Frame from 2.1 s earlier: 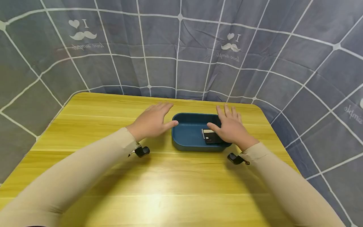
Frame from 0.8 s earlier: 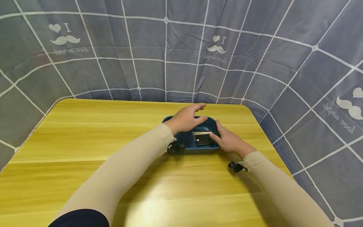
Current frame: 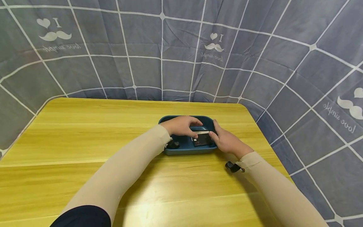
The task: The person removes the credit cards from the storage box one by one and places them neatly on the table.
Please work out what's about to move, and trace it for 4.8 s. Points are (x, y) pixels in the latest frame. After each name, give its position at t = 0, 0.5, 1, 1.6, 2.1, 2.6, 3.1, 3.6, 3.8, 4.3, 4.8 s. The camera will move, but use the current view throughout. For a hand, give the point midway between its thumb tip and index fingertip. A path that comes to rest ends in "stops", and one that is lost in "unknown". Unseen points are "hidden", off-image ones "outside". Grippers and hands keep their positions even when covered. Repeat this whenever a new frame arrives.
black credit card: (202, 139) (202, 139) (201, 140) (201, 137) (201, 134) (202, 133) (201, 132) stops
left hand: (199, 131) (197, 137) (197, 140) (195, 137) (196, 134) (196, 133) (197, 132) (197, 133) (197, 132) (197, 131) (198, 129)

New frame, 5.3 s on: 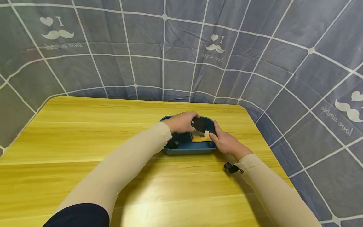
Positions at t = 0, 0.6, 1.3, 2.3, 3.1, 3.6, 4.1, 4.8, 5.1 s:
black credit card: (198, 125) (164, 113) (105, 121) (86, 130) (87, 129) (86, 130) (87, 131) (89, 131) (90, 131)
left hand: (197, 124) (161, 111) (103, 120) (82, 130) (81, 130) (82, 131) (82, 132) (131, 98) (171, 102)

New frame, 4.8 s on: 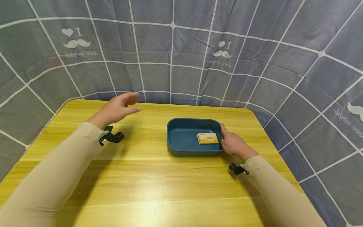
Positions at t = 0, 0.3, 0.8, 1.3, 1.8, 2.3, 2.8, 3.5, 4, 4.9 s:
left hand: (138, 102) (176, 106) (204, 114) (207, 125) (207, 128) (202, 136) (202, 138) stops

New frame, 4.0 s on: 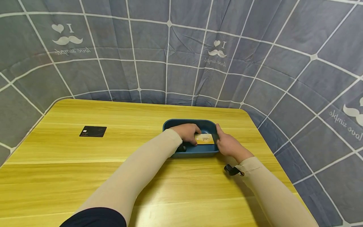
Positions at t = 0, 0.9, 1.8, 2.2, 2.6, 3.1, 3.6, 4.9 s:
yellow credit card: (204, 139) (205, 137) (206, 135) (206, 136) (206, 136) (206, 136) (207, 133) (170, 113)
left hand: (198, 140) (199, 138) (200, 136) (200, 137) (200, 137) (200, 135) (201, 133) (161, 112)

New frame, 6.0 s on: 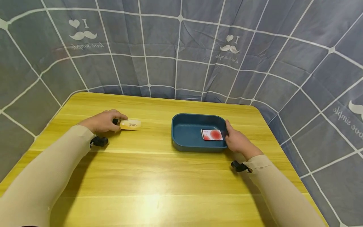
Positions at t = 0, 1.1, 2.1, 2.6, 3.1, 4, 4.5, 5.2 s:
left hand: (122, 124) (117, 125) (118, 125) (117, 124) (118, 121) (180, 103) (206, 110) (211, 117)

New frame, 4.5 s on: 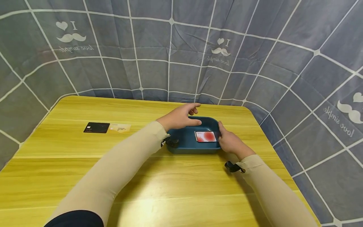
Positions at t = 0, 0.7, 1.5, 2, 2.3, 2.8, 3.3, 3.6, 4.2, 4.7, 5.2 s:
left hand: (199, 113) (205, 120) (206, 124) (204, 131) (202, 133) (199, 138) stops

